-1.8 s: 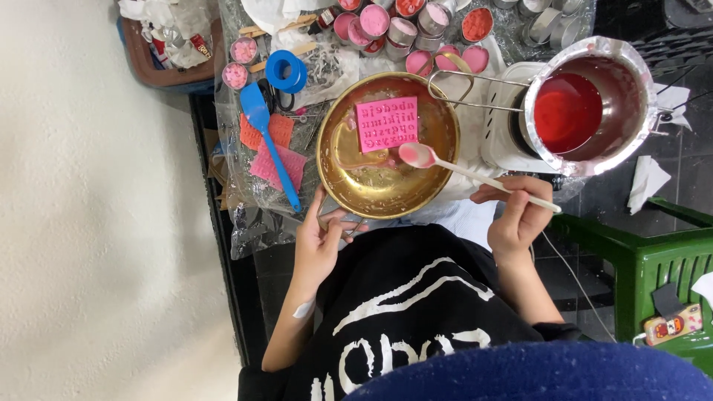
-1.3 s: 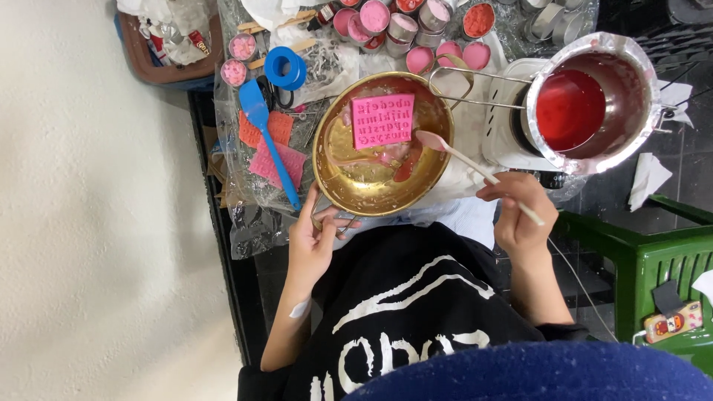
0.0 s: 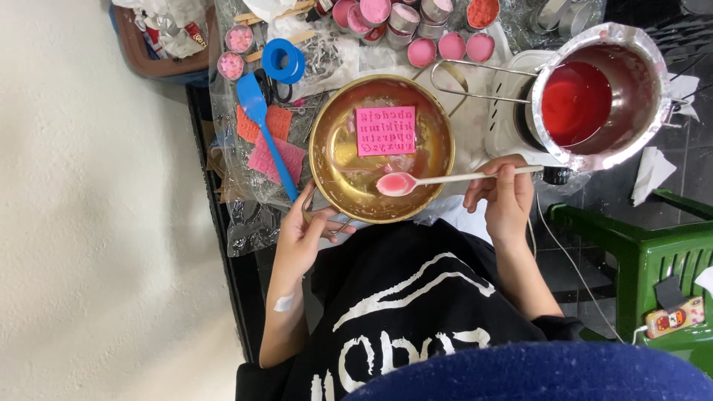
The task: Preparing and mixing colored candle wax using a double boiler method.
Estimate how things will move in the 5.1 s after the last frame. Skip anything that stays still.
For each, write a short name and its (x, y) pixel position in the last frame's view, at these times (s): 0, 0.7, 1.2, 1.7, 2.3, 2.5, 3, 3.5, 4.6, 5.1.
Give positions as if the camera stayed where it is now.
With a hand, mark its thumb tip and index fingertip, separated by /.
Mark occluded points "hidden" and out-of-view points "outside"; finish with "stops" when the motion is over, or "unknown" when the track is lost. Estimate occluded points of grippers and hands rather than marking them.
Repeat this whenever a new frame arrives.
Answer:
long white plastic spoon: (452, 178) (456, 152) (469, 176) (481, 169) (442, 182) (444, 179) (466, 164) (451, 138) (482, 160) (487, 171)
pink silicone alphabet mold: (385, 130) (395, 135) (390, 132) (386, 131) (386, 130) (384, 128) (394, 134) (399, 138) (394, 129) (398, 126)
right hand: (509, 166)/(491, 171) (497, 162)/(487, 158) (505, 202)/(499, 188) (516, 185)/(509, 182) (485, 170)/(474, 175) (497, 164)/(479, 171) (522, 168)/(506, 166) (483, 151)/(476, 146) (511, 185)/(505, 180) (516, 191)/(513, 182)

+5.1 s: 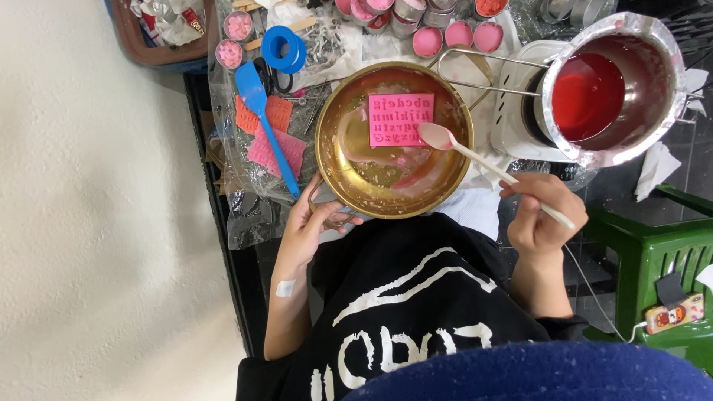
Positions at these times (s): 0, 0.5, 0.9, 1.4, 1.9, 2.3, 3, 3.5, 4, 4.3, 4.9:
gold two-handled pan: (393, 140) (398, 143) (394, 151) (387, 154) (396, 145) (396, 150) (380, 149) (379, 149) (378, 153) (375, 152) (360, 126)
long white plastic spoon: (492, 168) (492, 170) (492, 177) (491, 179) (493, 177) (494, 180) (484, 180) (485, 178) (488, 180) (491, 175) (470, 148)
pink silicone alphabet mold: (401, 120) (405, 125) (399, 136) (395, 139) (405, 129) (404, 135) (384, 133) (383, 131) (385, 140) (380, 138) (365, 100)
left hand: (331, 203)/(321, 168) (333, 206)/(329, 170) (326, 209)/(324, 175) (317, 207)/(318, 172) (328, 203)/(325, 165) (327, 207)/(327, 171) (310, 212)/(305, 171) (311, 213)/(305, 171) (307, 207)/(308, 173) (306, 210)/(305, 173) (292, 197)/(281, 159)
right hand: (522, 190)/(519, 180) (536, 179)/(527, 173) (536, 173)/(523, 176) (529, 173)/(516, 176) (536, 178)/(524, 177) (541, 183)/(528, 181) (520, 173)/(509, 178) (520, 172)/(509, 176) (528, 176)/(515, 179) (533, 176)/(521, 175) (504, 164)/(494, 163)

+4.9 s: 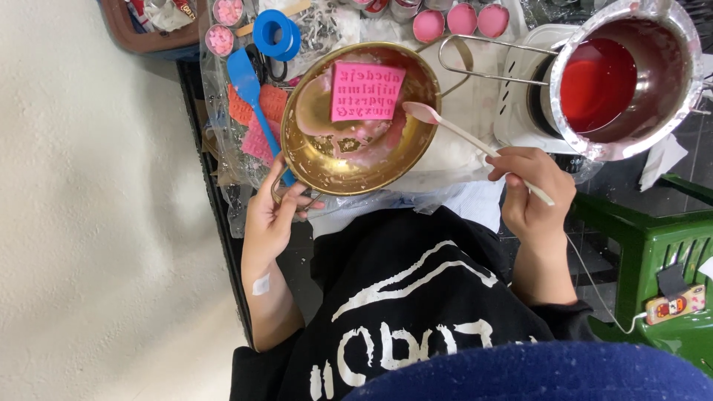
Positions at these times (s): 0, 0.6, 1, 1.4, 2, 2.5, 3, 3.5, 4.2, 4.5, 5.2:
gold two-handled pan: (361, 119) (358, 115) (362, 117) (381, 126) (392, 129) (388, 128) (395, 129) (394, 131) (391, 133) (389, 134) (379, 138)
long white plastic spoon: (475, 143) (433, 155) (437, 151) (475, 143) (454, 141) (483, 145) (469, 147) (478, 135) (492, 135) (487, 136) (482, 163)
pink silicone alphabet mold: (367, 92) (366, 90) (370, 99) (389, 107) (400, 110) (396, 110) (404, 109) (403, 114) (399, 116) (395, 117) (386, 116)
left hand: (291, 192)/(280, 153) (287, 187)/(278, 147) (298, 187)/(290, 148) (310, 192)/(306, 153) (320, 192)/(315, 154) (316, 193)/(312, 154) (322, 195)/(319, 155) (320, 195)/(316, 156) (320, 197)/(317, 158) (320, 197)/(313, 158) (305, 199)/(299, 158)
right hand: (510, 160)/(499, 159) (479, 145)/(467, 151) (492, 139)/(472, 145) (533, 152)/(514, 148) (503, 152)/(489, 149) (533, 161)/(518, 157) (517, 162)/(503, 154) (513, 156)/(505, 148) (525, 158)/(518, 152) (518, 160)/(512, 158) (524, 160)/(510, 169)

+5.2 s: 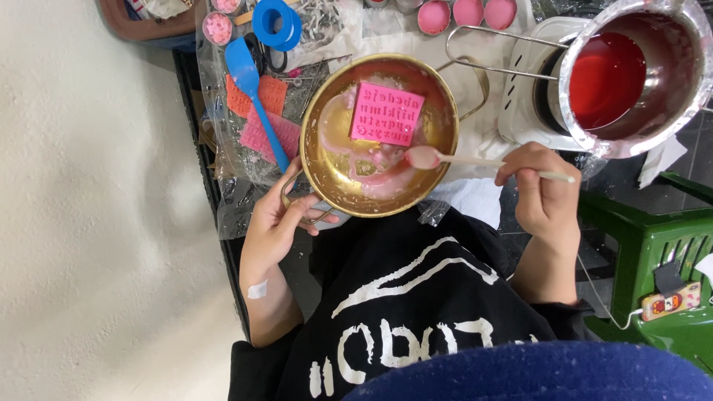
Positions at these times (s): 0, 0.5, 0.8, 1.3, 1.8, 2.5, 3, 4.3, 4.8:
long white plastic spoon: (483, 163) (442, 162) (466, 155) (488, 136) (481, 144) (483, 144) (479, 161) (462, 144) (449, 134)
pink silicone alphabet mold: (387, 114) (379, 110) (380, 111) (390, 120) (394, 120) (386, 115) (378, 110) (386, 114) (399, 124)
right hand: (526, 160)/(511, 169) (495, 143)/(477, 152) (522, 148)/(500, 153) (533, 173)/(525, 155) (521, 183)/(509, 164) (517, 175)/(511, 167) (513, 164)/(501, 168) (522, 153)/(504, 150) (493, 153)/(480, 146)

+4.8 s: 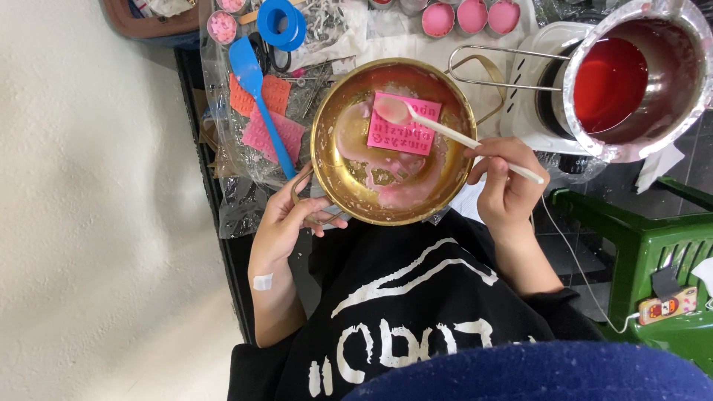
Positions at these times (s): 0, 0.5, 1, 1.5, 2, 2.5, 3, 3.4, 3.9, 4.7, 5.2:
gold two-handled pan: (393, 141) (388, 140) (382, 138) (383, 143) (385, 145) (388, 145) (395, 139) (394, 140) (381, 149) (377, 139) (378, 136)
long white plastic spoon: (455, 135) (490, 148) (489, 172) (451, 170) (494, 156) (498, 166) (505, 160) (503, 166) (503, 180) (460, 170) (462, 160)
pink silicone alphabet mold: (403, 124) (397, 123) (390, 119) (392, 127) (393, 128) (398, 128) (406, 122) (406, 126) (391, 134) (387, 117) (389, 118)
right hand: (499, 155)/(486, 147) (532, 181)/(521, 164) (529, 173)/(513, 176) (502, 150)/(483, 160) (552, 174)/(534, 164) (537, 199)/(528, 179) (556, 214)/(543, 186) (554, 202)/(537, 181) (550, 197)/(533, 181) (503, 159)/(488, 164) (521, 153)/(500, 156)

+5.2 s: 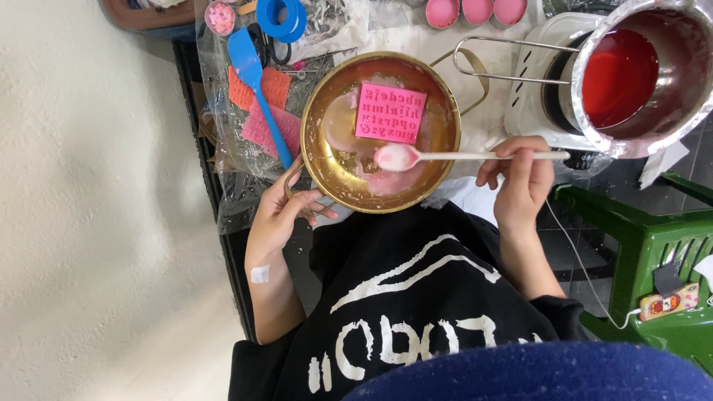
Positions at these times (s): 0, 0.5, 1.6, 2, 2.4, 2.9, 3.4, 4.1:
gold two-handled pan: (380, 131) (389, 132) (388, 130) (385, 126) (383, 133) (378, 138) (379, 141) (335, 118)
long white plastic spoon: (465, 156) (441, 158) (449, 156) (473, 145) (501, 155) (510, 167) (509, 161) (421, 146)
pink silicone alphabet mold: (391, 114) (400, 113) (401, 109) (398, 108) (395, 117) (388, 123) (386, 124) (343, 99)
left hand: (309, 193)/(305, 152) (313, 193)/(312, 155) (310, 193)/(310, 155) (308, 192)/(308, 154) (305, 196)/(308, 158) (304, 201)/(303, 160) (303, 203)/(300, 160) (273, 197)/(263, 156)
right hand: (524, 149)/(503, 152) (468, 181)/(465, 176) (475, 177)/(470, 173) (526, 179)/(513, 161) (564, 182)/(547, 169) (580, 175)/(554, 171) (568, 187)/(551, 169) (476, 137)/(463, 135)

